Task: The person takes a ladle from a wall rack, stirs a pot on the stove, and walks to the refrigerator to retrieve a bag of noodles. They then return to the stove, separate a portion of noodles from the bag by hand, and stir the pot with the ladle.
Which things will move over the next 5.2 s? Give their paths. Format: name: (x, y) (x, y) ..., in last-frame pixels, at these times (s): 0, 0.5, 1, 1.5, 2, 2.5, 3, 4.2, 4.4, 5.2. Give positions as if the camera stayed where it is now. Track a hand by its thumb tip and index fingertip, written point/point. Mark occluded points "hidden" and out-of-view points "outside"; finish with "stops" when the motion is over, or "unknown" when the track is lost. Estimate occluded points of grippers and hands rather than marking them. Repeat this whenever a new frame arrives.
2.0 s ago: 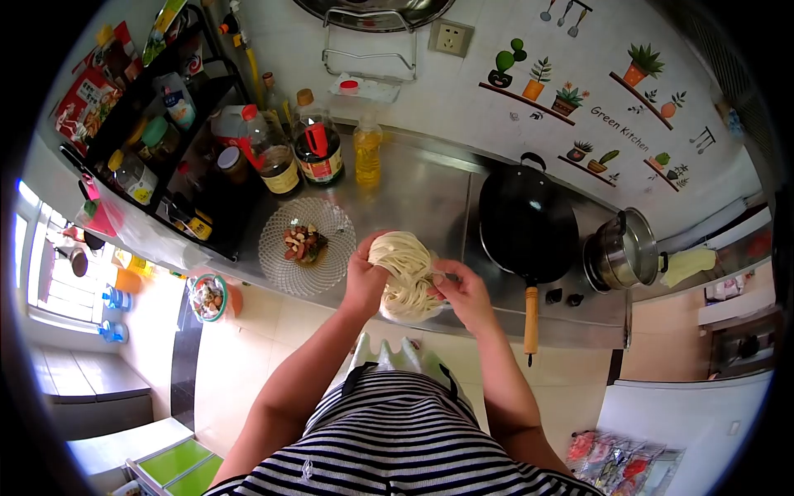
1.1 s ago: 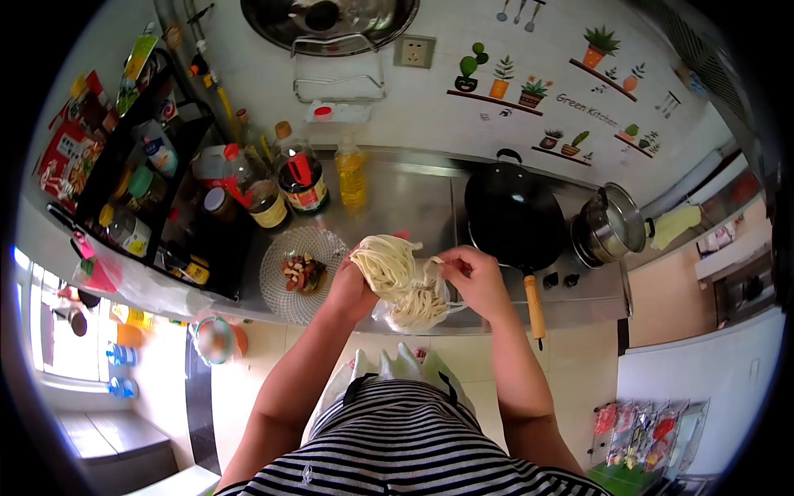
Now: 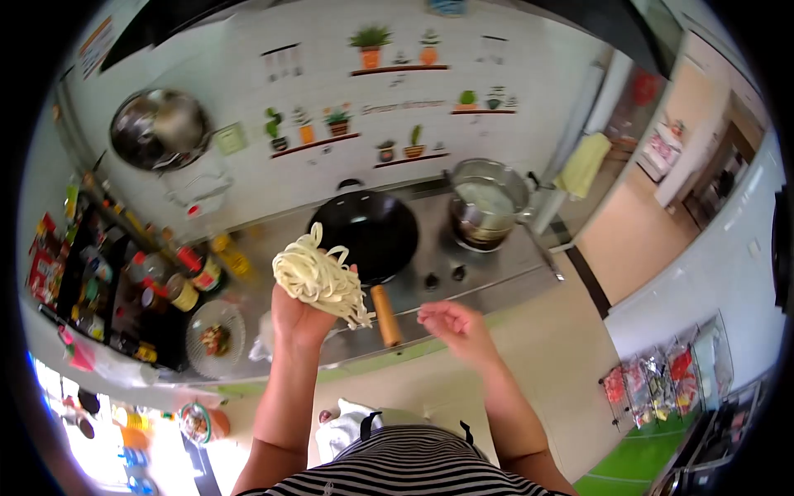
bundle of raw noodles: (319, 278) (488, 269) (523, 256) (524, 254) (538, 270) (513, 277) (501, 292) (496, 301) stops
long steel ladle: (541, 248) (541, 248) (541, 248) (541, 248) (534, 241) (569, 179) (546, 185) (504, 192) (515, 181) (538, 195)
left hand: (295, 256)/(309, 243) (479, 243)/(500, 238) (515, 238)/(533, 233) (503, 247)/(515, 233) (519, 269)/(525, 252) (490, 276)/(500, 257) (476, 293)/(486, 273) (474, 304)/(479, 283) stops
right hand: (425, 327)/(422, 307) (526, 317)/(522, 316) (533, 242)/(520, 224) (553, 234)/(548, 224) (547, 271)/(550, 265) (591, 215)/(588, 213) (581, 184)/(569, 180) (530, 203)/(521, 196) (543, 191)/(536, 183) (563, 188)/(555, 185)

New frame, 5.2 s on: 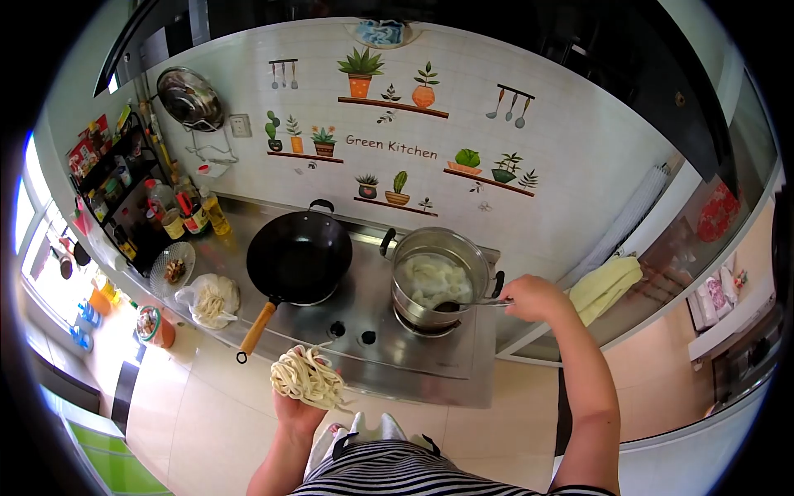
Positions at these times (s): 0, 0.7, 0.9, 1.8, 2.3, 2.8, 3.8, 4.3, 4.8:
bundle of raw noodles: (308, 378) (299, 382) (300, 382) (302, 387) (300, 390) (309, 387) (329, 386) stops
long steel ladle: (476, 304) (443, 278) (467, 273) (483, 304) (464, 307) (458, 284) (502, 295) stops
left hand: (283, 362)/(296, 350) (276, 367)/(289, 355) (277, 366)/(289, 356) (278, 371)/(291, 358) (276, 375)/(289, 362) (285, 372)/(299, 361) (306, 369)/(322, 358) stops
right hand: (511, 310)/(506, 301) (467, 301)/(466, 292) (489, 296)/(489, 285) (518, 315)/(514, 304) (495, 323)/(491, 312) (483, 314)/(481, 301) (515, 346)/(521, 331) stops

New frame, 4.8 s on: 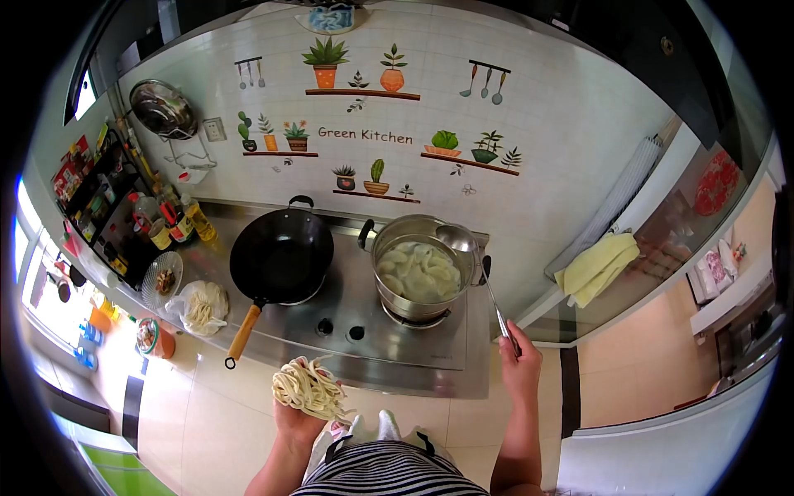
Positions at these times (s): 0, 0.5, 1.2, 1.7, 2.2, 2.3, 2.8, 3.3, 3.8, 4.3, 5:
bundle of raw noodles: (309, 388) (310, 385) (318, 386) (322, 386) (326, 386) (325, 386) (322, 387) (321, 391) stops
long steel ladle: (485, 283) (485, 283) (513, 306) (483, 326) (480, 327) stops
left hand: (284, 372)/(300, 361) (287, 370)/(301, 359) (294, 371)/(310, 359) (297, 371)/(313, 359) (302, 369)/(317, 358) (301, 369)/(316, 358) (298, 370)/(314, 360) (296, 374)/(312, 363) stops
right hand: (503, 340)/(509, 325) (501, 340)/(507, 325) (506, 345)/(507, 350) (477, 358)/(478, 365) (473, 371)/(485, 367) (473, 372)/(486, 366) (473, 374)/(485, 367) (478, 374)/(491, 366) (461, 374)/(462, 370) (429, 393)/(428, 390) (434, 390)/(432, 388)

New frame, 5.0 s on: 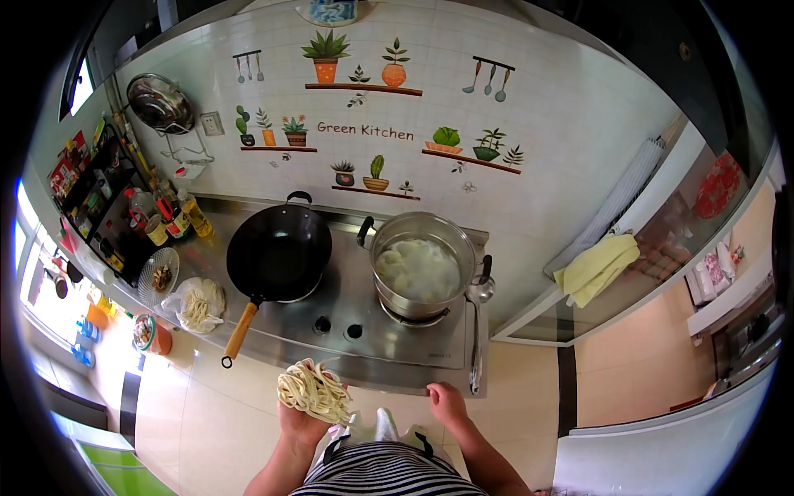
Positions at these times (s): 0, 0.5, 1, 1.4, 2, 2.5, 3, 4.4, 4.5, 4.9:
long steel ladle: (476, 331) (477, 328) (476, 327) (476, 326) (477, 326) (478, 326) (488, 322) (481, 288) (480, 288) (459, 294)
left hand: (289, 374)/(306, 364) (290, 373)/(304, 362) (287, 376)/(302, 366) (289, 374)/(304, 365) (309, 377)/(323, 368) (313, 393)/(328, 367) (311, 396)/(329, 367) (291, 393)/(312, 370) unknown
right hand: (432, 389)/(431, 387) (473, 376)/(482, 361) (471, 373)/(483, 360) (471, 373)/(483, 362) (470, 368)/(474, 363) (470, 369)/(474, 364) (483, 356)/(484, 363) (536, 302)/(526, 291) (533, 296)/(520, 288) (504, 301)/(490, 293)

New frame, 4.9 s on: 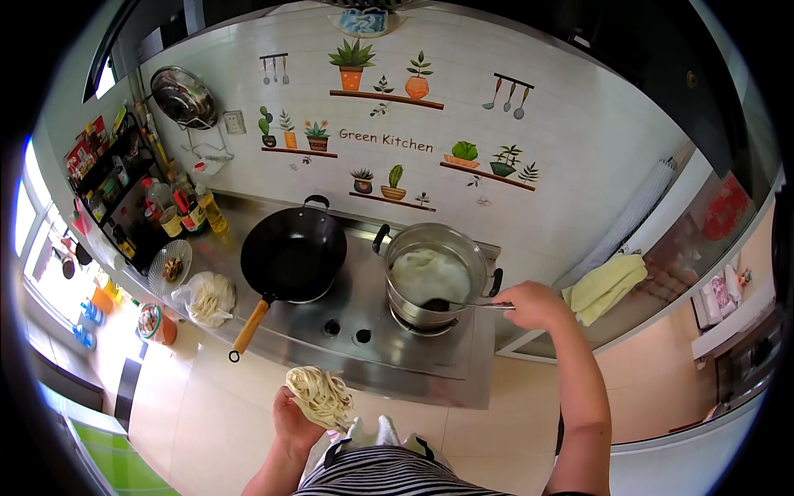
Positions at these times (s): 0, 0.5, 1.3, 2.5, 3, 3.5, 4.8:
bundle of raw noodles: (320, 396) (323, 394) (326, 392) (335, 394) (338, 396) hidden (332, 402)
long steel ladle: (469, 305) (437, 291) (482, 280) (531, 290) (496, 337) (487, 342) (482, 343)
left hand: (296, 390)/(317, 370) (298, 389)/(320, 368) (301, 385)/(324, 364) (309, 386)/(333, 367) (312, 389)/(337, 370) unknown
right hand: (513, 314)/(499, 305) (472, 315)/(465, 302) (519, 308)/(515, 289) (531, 349)/(526, 350) (488, 376)/(489, 380) (478, 384)/(486, 384) (472, 390)/(485, 381)

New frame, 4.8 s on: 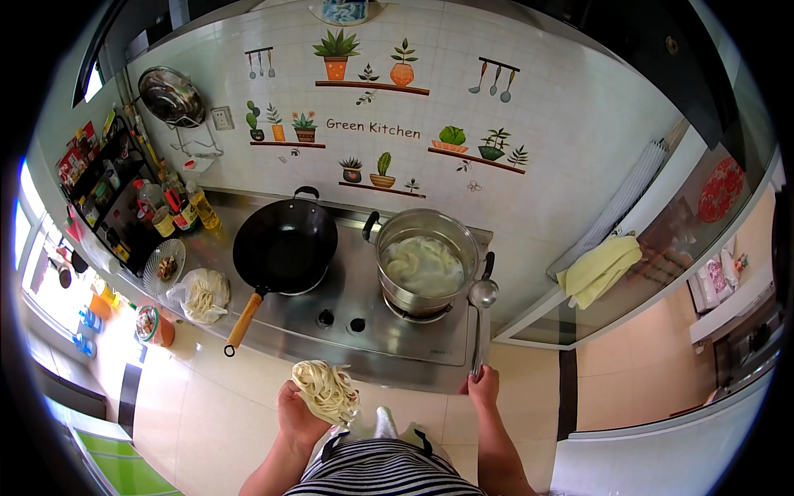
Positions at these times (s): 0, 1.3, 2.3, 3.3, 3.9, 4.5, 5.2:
bundle of raw noodles: (326, 391) (327, 389) (330, 390) (230, 388) (170, 354) (200, 303) (201, 292)
left hand: (300, 384)/(324, 365) (301, 384)/(325, 364) (304, 385)/(327, 365) (220, 399)/(216, 373) (161, 361)/(162, 345) (189, 303)/(196, 297) (192, 288)/(200, 284)
right hand: (470, 377)/(482, 367) (469, 378)/(483, 367) (475, 362)/(481, 356) (254, 359)/(231, 364) (179, 325)/(169, 329) (208, 284)/(203, 286) (204, 296)/(206, 283)

